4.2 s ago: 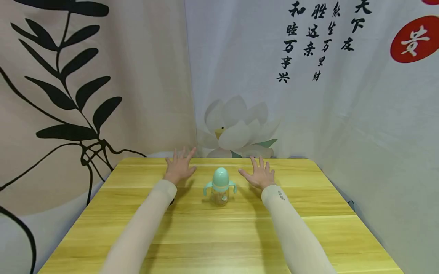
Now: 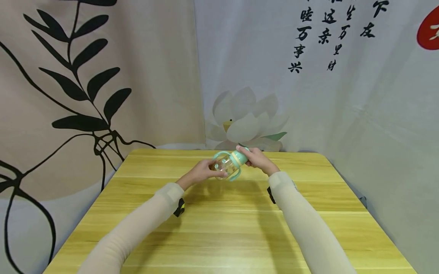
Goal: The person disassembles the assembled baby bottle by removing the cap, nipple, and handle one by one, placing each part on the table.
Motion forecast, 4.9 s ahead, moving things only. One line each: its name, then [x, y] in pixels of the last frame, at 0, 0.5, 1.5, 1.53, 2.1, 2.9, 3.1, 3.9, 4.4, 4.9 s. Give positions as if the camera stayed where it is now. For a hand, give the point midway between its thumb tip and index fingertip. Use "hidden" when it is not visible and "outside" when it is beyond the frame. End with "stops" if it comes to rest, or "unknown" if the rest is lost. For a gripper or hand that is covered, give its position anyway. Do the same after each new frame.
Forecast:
clear baby bottle body: [224, 167] [226, 170] [219, 169] [219, 169] [219, 169] [219, 168] [218, 166] [217, 167] [217, 168] [216, 172]
mint green dome cap: [241, 155] [245, 152] [268, 162] [268, 163] [268, 166] stops
right hand: [236, 154] [239, 149] [265, 160] [265, 161] [268, 166] [268, 161] [258, 150] [231, 161] [231, 160] [226, 158]

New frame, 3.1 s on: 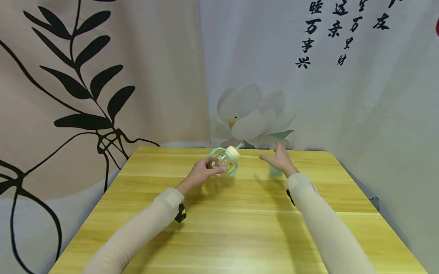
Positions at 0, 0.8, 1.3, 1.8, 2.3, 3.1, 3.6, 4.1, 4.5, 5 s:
clear baby bottle body: [222, 165] [221, 167] [222, 167] [221, 172] [219, 176] [220, 165] [221, 158] [224, 161] [225, 162] [223, 165]
nipple with cream collar and straw: [233, 152] [240, 161] [241, 161] [235, 157] [235, 162] [238, 158] [240, 152] [245, 157] [247, 159] [244, 161]
mint green handle ring: [230, 157] [234, 162] [235, 161] [231, 162] [230, 166] [232, 160] [234, 154] [239, 158] [241, 160] [238, 164]
left hand: [219, 166] [220, 166] [221, 166] [218, 171] [216, 177] [219, 167] [220, 159] [224, 160] [226, 162] [224, 169]
right hand: [264, 149] [236, 160] [236, 159] [231, 157] [231, 164] [240, 144] [243, 147] [244, 155] [243, 155] [242, 159]

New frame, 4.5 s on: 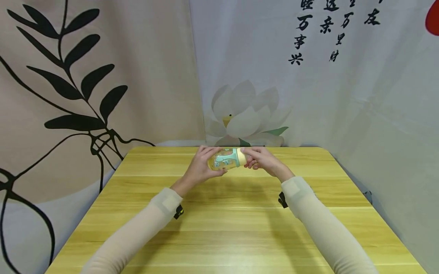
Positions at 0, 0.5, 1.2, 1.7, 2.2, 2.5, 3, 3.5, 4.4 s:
clear baby bottle body: [220, 160] [218, 164] [217, 169] [218, 166] [219, 158] [222, 159] [222, 161] [221, 162] [219, 167]
right hand: [238, 153] [236, 157] [235, 162] [235, 157] [242, 148] [242, 150] [239, 153] [237, 150] [234, 153]

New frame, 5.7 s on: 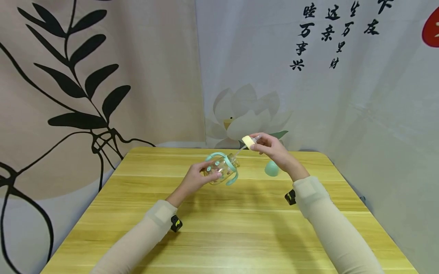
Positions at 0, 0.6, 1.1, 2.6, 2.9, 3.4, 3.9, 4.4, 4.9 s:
clear baby bottle body: [218, 170] [218, 170] [218, 169] [211, 171] [210, 171] [211, 172] [213, 169] [214, 165] [215, 161]
nipple with cream collar and straw: [248, 142] [261, 134] [257, 156] [251, 161] [251, 165] stops
mint green handle ring: [229, 164] [229, 164] [230, 163] [222, 163] [220, 163] [222, 164] [224, 162] [226, 159] [227, 155]
right hand: [246, 143] [258, 136] [255, 154] [249, 160] [248, 162] [249, 160] [251, 154] [239, 158] [228, 165]

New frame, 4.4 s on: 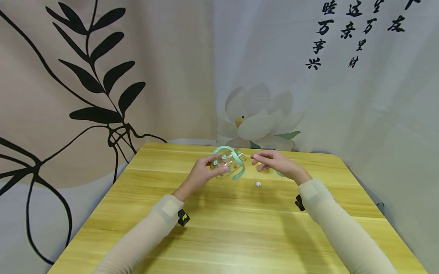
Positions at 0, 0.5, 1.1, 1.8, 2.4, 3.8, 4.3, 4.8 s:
clear baby bottle body: [224, 164] [226, 159] [225, 158] [222, 158] [220, 156] [217, 158] [220, 157] [213, 153]
mint green handle ring: [237, 158] [238, 154] [238, 151] [245, 140] [253, 139] [238, 162] stops
left hand: [221, 161] [223, 158] [220, 157] [217, 158] [214, 158] [211, 159] [214, 158] [209, 156]
right hand: [249, 158] [239, 164] [237, 163] [244, 155] [254, 150] [243, 169] [245, 165] [252, 161]

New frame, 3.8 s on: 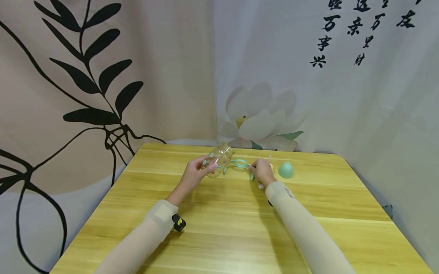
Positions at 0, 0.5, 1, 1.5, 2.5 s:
clear baby bottle body: [218, 161] [222, 159] [214, 155] [207, 157] [207, 160]
right hand: [245, 171] [247, 166] [255, 162] stops

